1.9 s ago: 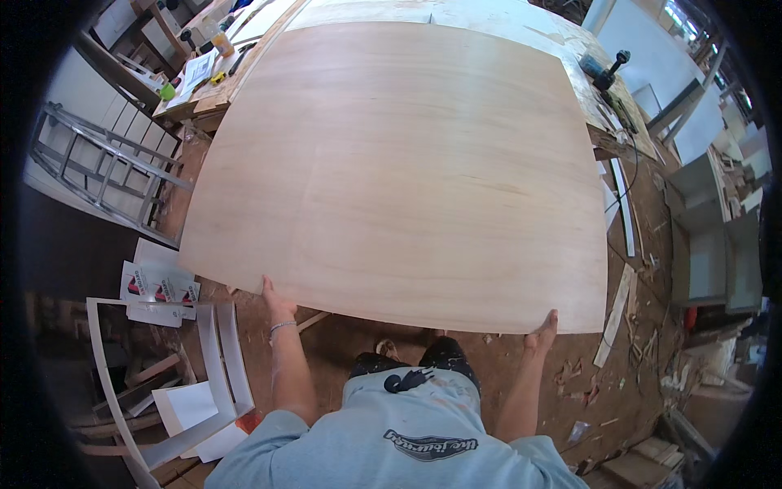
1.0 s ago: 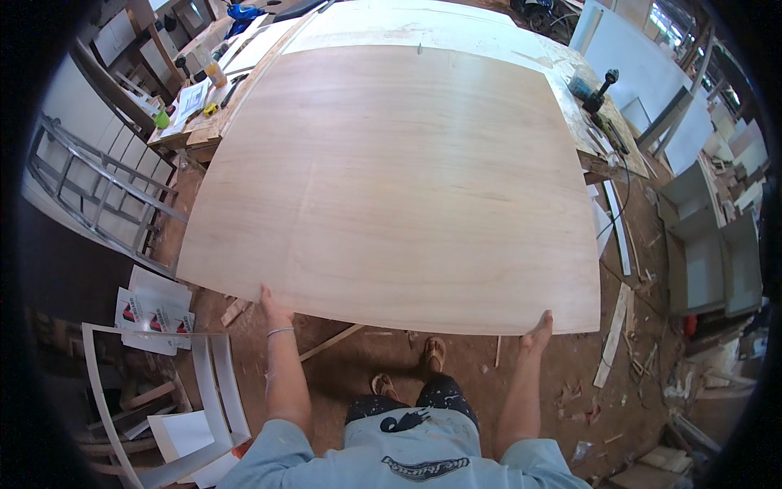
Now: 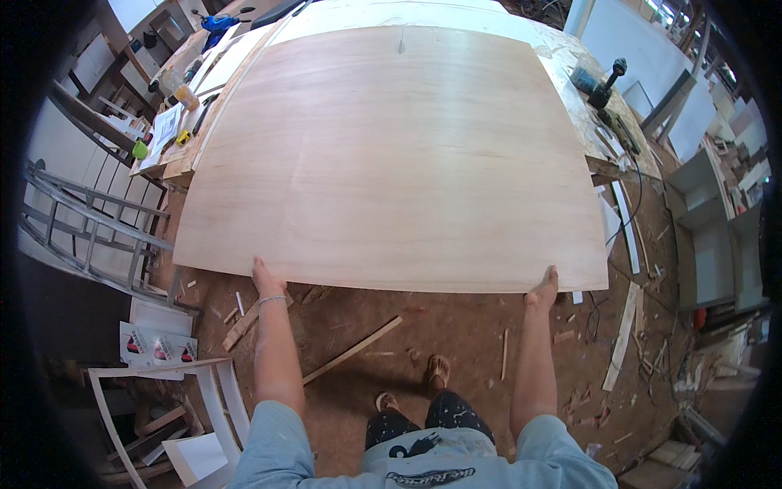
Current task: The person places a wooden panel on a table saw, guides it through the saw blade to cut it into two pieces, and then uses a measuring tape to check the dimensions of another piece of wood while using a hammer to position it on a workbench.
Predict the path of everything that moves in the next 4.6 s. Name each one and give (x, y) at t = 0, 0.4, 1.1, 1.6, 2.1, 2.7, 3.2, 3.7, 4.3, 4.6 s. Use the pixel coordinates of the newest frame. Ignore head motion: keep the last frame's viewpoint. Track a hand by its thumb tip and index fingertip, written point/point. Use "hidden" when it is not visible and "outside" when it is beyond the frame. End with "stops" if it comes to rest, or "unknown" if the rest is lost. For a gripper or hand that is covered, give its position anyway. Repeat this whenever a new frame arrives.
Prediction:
large plywood panel: (376, 156) (376, 134) (378, 93) (374, 73) (355, 71) (350, 79) (393, 63) (391, 55) (383, 31) (378, 28)
left hand: (255, 254)/(267, 249) (258, 224)/(269, 222) (276, 161)/(283, 167) (281, 133)/(286, 144) (288, 127)/(298, 148) (290, 132)/(290, 153) (304, 152)/(306, 130) (304, 146)/(307, 124) (319, 103)/(320, 87) (323, 92)/(324, 76)
right hand: (555, 267)/(549, 261) (549, 231)/(543, 228) (536, 165)/(532, 167) (533, 134)/(527, 138) (540, 137)/(536, 165) (526, 140)/(516, 158) (476, 143)/(471, 128) (471, 131)/(466, 117) (463, 91)/(459, 81) (461, 84)/(457, 75)

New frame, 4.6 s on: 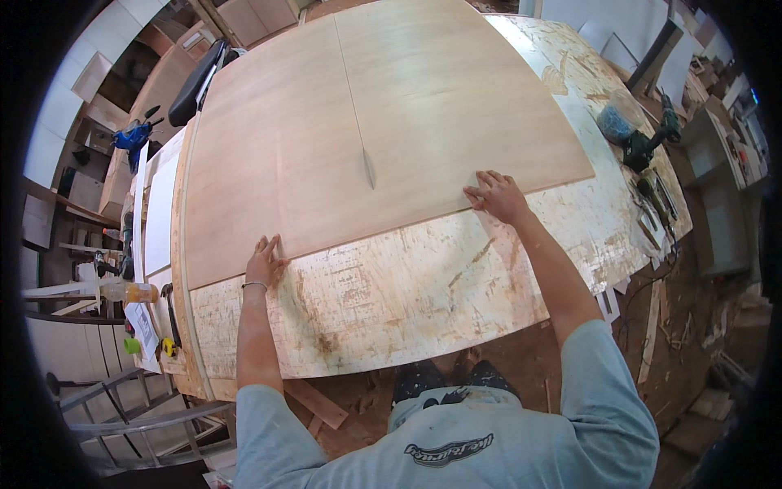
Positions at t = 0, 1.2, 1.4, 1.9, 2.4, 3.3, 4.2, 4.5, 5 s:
large plywood panel: (318, 125) (268, 109) (266, 104) (270, 92) stops
plywood offcut panel: hidden (452, 81) (448, 74) (448, 74) (448, 74) (448, 74) (435, 75) (434, 60) (436, 47)
left hand: (287, 262)/(276, 234) (282, 195)/(273, 171) (282, 181)/(273, 159) (294, 244)/(280, 230) (366, 369)/(358, 352) (533, 339)/(527, 334) (488, 147)/(485, 157) (484, 115)/(481, 120) (567, 111)/(550, 118)
right hand: (477, 206)/(468, 189) (487, 163)/(492, 143) (501, 207)/(509, 190) (582, 291)/(577, 293) (574, 277)/(561, 270) (610, 279)/(619, 285) (534, 133)/(529, 118) (557, 110)/(551, 93) (590, 176)/(594, 149)

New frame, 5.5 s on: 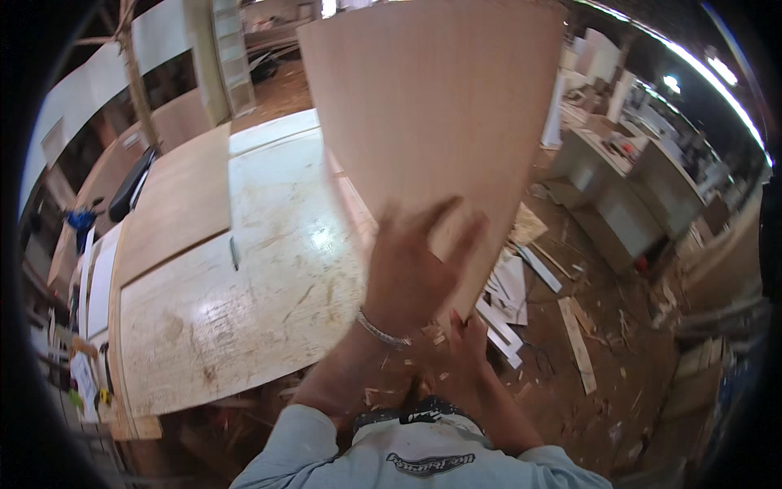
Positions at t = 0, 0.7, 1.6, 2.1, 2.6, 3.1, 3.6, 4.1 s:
plywood offcut panel: (434, 134) (683, 444) outside hidden outside outside outside hidden
left hand: (478, 228)/(447, 195) (749, 329)/(746, 308) (641, 478)/(639, 475) unknown
right hand: (453, 316)/(457, 302) outside unknown

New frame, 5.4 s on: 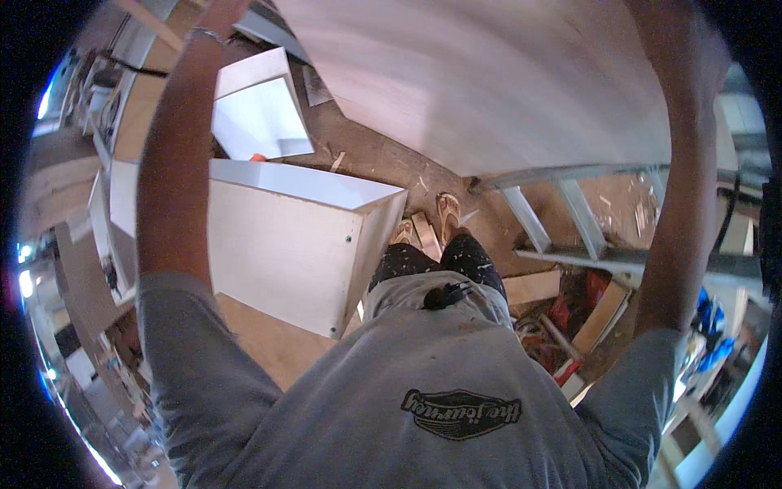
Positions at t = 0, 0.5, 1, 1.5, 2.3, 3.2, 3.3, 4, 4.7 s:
large plywood panel: (568, 475) (568, 475) (568, 475) (568, 475) (568, 475) (568, 475) (568, 475) outside outside
plywood offcut panel: (489, 86) (593, 9) (511, 6) (518, 191) stops
left hand: outside outside (238, 189)/(239, 173) (382, 335)/(383, 325) (353, 437)/(352, 432) outside/(511, 488) outside (546, 484)/(545, 480) outside
right hand: outside/(655, 15) outside outside (466, 227)/(462, 226) (332, 338)/(333, 337) outside outside outside outside

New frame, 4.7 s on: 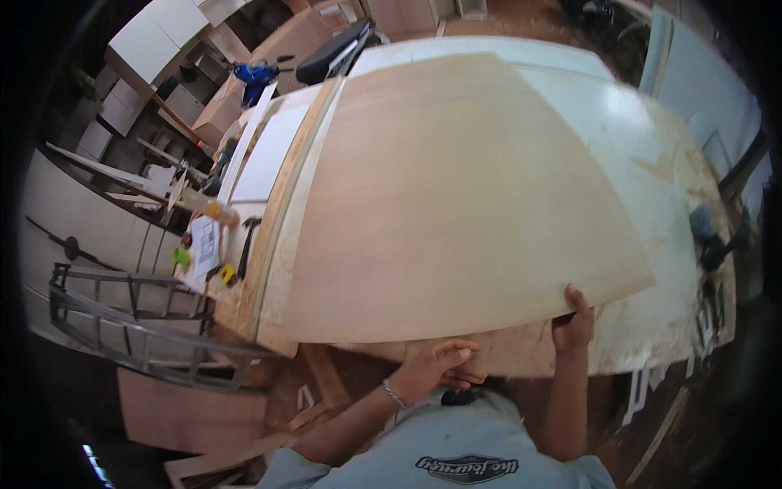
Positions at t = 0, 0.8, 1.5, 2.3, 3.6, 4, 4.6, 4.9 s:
large plywood panel: (446, 202) (570, 341) (621, 397) (647, 338) (438, 343) stops
yellow tape measure: (227, 274) (227, 274) (227, 274) (227, 274) (227, 274) (239, 267) (206, 309) (189, 412)
left hand: (467, 357)/(475, 355) (368, 316)/(383, 313) (422, 309)/(421, 324) (523, 346)/(503, 337) (282, 433)/(298, 438) outside (223, 417)/(231, 414) (196, 408)/(197, 402)
right hand: (572, 286)/(572, 271) (587, 480)/(625, 442) (613, 459)/(621, 440) (655, 415)/(648, 407) (291, 318)/(280, 292) (248, 270)/(250, 248) (203, 297)/(208, 289) (191, 414)/(181, 404)

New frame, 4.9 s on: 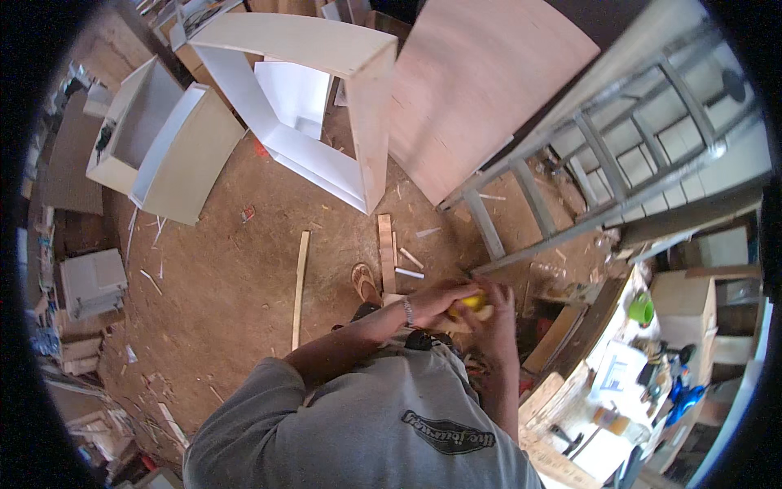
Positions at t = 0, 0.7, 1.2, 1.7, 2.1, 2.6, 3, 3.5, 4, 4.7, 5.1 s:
yellow tape measure: (470, 304) (385, 158) (451, 8) (314, 111) (316, 102) (318, 97) (341, 48) outside outside outside outside
left hand: (470, 302)/(479, 291) (232, 262)/(225, 256) (339, 315)/(354, 313) (377, 303)/(380, 300) (456, 334)/(457, 331) (371, 306)/(373, 303) (381, 315)/(383, 311) (340, 284)/(341, 278) (354, 288)/(357, 283) (347, 237)/(342, 236) (347, 92)/(304, 56)
right hand: (465, 308)/(492, 278) (385, 175)/(359, 154) (447, 4)/outside (306, 144)/(310, 127) (309, 135)/(314, 118) (310, 126)/(319, 105) (309, 75)/(307, 57) (335, 18)/(322, 9) (332, 20)/(314, 13) (333, 26)/(312, 15) (329, 18)/(312, 12)

